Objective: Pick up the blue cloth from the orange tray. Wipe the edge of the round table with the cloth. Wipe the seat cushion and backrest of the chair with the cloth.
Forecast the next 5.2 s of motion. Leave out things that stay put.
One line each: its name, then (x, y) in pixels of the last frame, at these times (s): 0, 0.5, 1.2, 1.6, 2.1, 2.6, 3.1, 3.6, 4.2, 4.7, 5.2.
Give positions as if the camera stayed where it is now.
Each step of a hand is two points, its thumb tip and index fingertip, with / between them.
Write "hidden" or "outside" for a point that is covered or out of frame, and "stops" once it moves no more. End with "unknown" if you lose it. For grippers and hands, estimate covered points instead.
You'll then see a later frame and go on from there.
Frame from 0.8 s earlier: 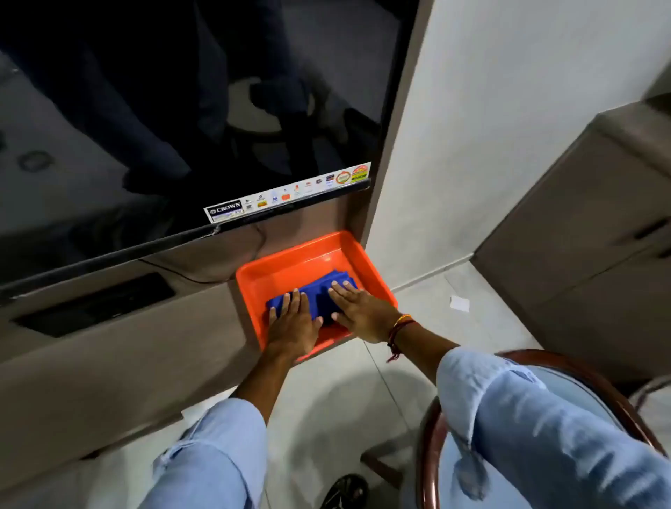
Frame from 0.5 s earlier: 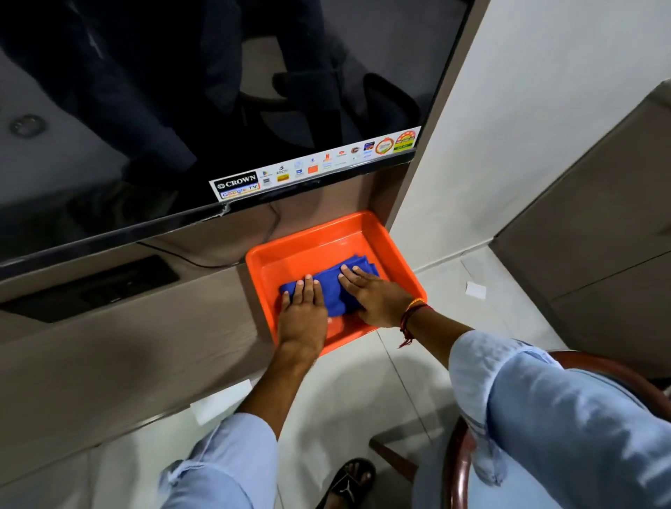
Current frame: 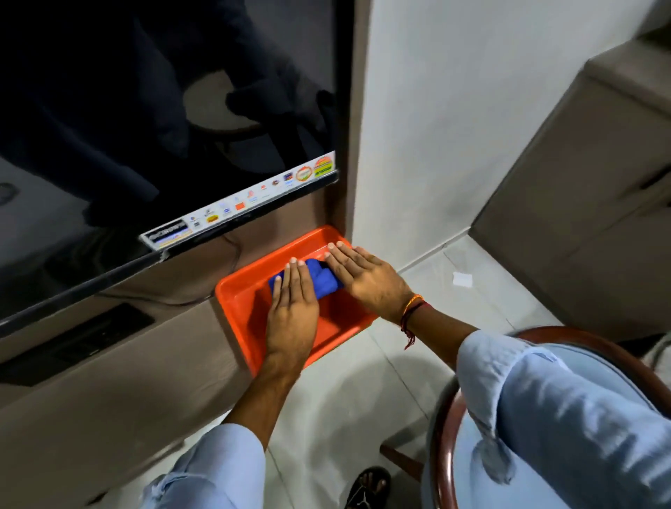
folded blue cloth: (312, 279) outside outside outside outside outside outside outside outside outside (535, 425)
left hand: (301, 296)/(298, 270) (634, 374)/(648, 351) outside outside outside outside outside outside outside outside (584, 366)/(604, 336)
right hand: (353, 274)/(337, 260) outside outside outside outside outside outside outside (538, 500)/(550, 474) outside (545, 420)/(559, 416)

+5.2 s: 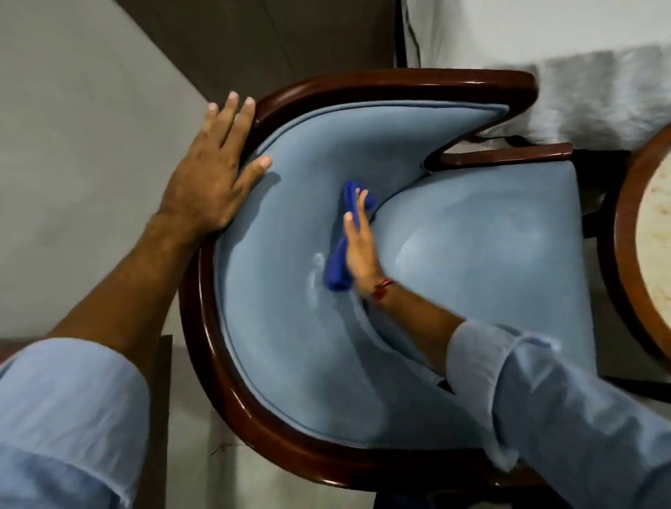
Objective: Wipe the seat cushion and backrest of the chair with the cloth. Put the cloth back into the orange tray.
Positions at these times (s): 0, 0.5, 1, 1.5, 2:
folded blue cloth: (348, 236) (353, 355) (344, 215) (208, 183) outside
left hand: (266, 159)/(245, 103) (261, 148)/(241, 99) (255, 148)/(242, 102) (191, 133)/(202, 202) outside
right hand: (344, 225)/(356, 202) (357, 384)/(335, 349) (328, 210)/(356, 190) (225, 220)/(213, 164) outside

